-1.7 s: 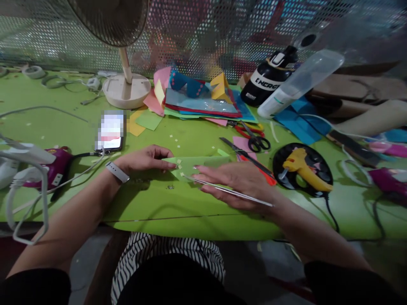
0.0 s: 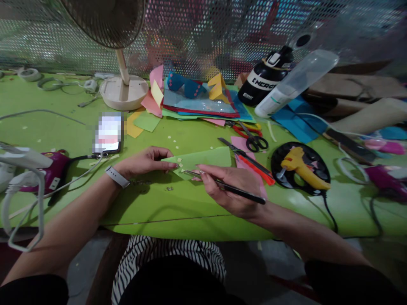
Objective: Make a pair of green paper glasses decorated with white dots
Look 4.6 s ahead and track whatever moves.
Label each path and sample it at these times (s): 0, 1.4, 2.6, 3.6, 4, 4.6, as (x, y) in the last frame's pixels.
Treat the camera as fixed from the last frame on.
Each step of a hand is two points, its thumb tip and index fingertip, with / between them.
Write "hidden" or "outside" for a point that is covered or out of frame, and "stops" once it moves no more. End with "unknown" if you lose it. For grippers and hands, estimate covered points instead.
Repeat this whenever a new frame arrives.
green paper glasses: (198, 162) (201, 165) (194, 157) (190, 152) (191, 155) (198, 167)
metal tweezers: (226, 186) (263, 163) (222, 154) (218, 151) (219, 152) (221, 153)
left hand: (178, 168)/(173, 170) (179, 169)/(173, 171) (175, 143)/(174, 129) (184, 160)/(165, 129) (183, 158)/(162, 125) (175, 156)/(174, 156)
right hand: (203, 179)/(193, 170) (231, 161)/(218, 144) (202, 153)/(196, 145) (200, 150)/(195, 141) (202, 149)/(196, 141) (200, 156)/(195, 152)

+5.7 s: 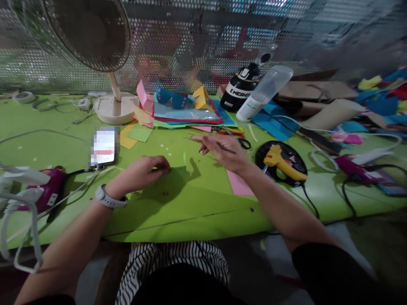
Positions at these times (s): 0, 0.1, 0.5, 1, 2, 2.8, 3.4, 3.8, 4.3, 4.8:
green paper glasses: (173, 173) (168, 178) (164, 174) (163, 173) (156, 176) stops
metal tweezers: (218, 145) (213, 147) (211, 154) (191, 164) stops
yellow hot glue gun: (280, 162) (280, 162) (280, 162) (278, 158) hidden (206, 177) stops
right hand: (201, 140)/(191, 141) (206, 135)/(196, 146) (197, 161)/(193, 156) (273, 164)/(277, 154) unknown

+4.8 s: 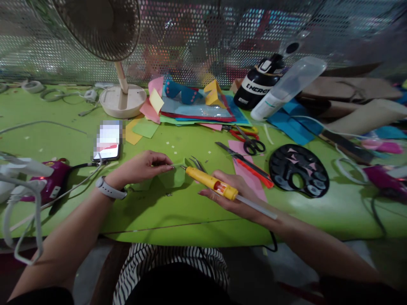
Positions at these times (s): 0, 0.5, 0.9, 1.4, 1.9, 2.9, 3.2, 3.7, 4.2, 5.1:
metal tweezers: (197, 164) (197, 164) (197, 164) (197, 164) (206, 172) (204, 145) (209, 142) (201, 147) (201, 148) (200, 152)
yellow hot glue gun: (212, 182) (210, 183) (259, 173) (290, 161) (294, 167) stops
right hand: (201, 194)/(219, 192) (199, 194)/(217, 192) (246, 182)/(256, 173) (293, 166)/(298, 164) (210, 175)/(216, 177) (193, 145)/(192, 137) (197, 145)/(198, 151) (189, 150)/(186, 149) stops

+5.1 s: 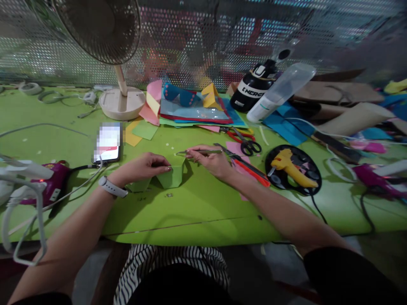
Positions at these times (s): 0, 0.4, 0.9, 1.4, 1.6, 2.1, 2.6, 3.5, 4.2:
metal tweezers: (200, 152) (217, 159) (216, 179) (212, 187) (212, 188) (213, 190) (214, 185) (224, 166) (223, 165)
small white paper dot: (177, 153) (179, 161) (182, 167) (181, 168) (180, 168) (182, 169) (180, 170) (181, 161) (181, 160)
left hand: (171, 171)/(170, 172) (172, 170)/(170, 172) (173, 169)/(172, 172) (173, 170)/(173, 173) (173, 171)/(173, 173) (173, 170)/(173, 172) (169, 157)/(173, 166) (171, 167)/(171, 166) (173, 168)/(173, 167)
right hand: (189, 153)/(186, 153) (204, 161)/(199, 157) (202, 180)/(192, 174) (201, 185)/(187, 179) (201, 185)/(186, 181) (199, 189)/(189, 178) (201, 185)/(191, 178) (211, 166)/(206, 163) (210, 165)/(207, 161)

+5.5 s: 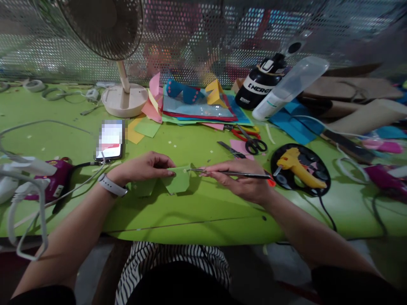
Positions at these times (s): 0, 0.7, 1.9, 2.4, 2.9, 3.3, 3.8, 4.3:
metal tweezers: (230, 174) (228, 179) (231, 159) (227, 163) (227, 164) (229, 164) (235, 157) (207, 166)
right hand: (209, 175)/(201, 173) (209, 180)/(199, 176) (226, 155)/(217, 158) (217, 159)/(214, 158) (216, 160)/(213, 160) (217, 160)/(214, 160) (228, 152)/(218, 151) (217, 158)/(201, 156)

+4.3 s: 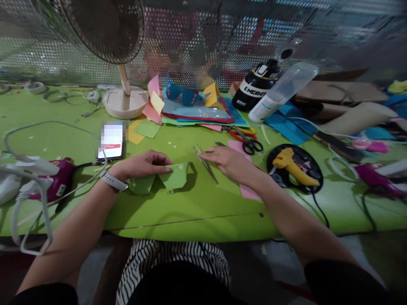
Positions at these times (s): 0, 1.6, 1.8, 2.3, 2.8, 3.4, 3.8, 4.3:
metal tweezers: (206, 165) (200, 155) stops
yellow hot glue gun: (291, 165) (321, 137) (263, 144) (215, 169) (213, 169) stops
right hand: (216, 158)/(200, 156) (299, 149)/(298, 148) (246, 159)/(244, 155) (208, 182)/(204, 178) (206, 183)/(200, 179) (204, 184)/(201, 180) stops

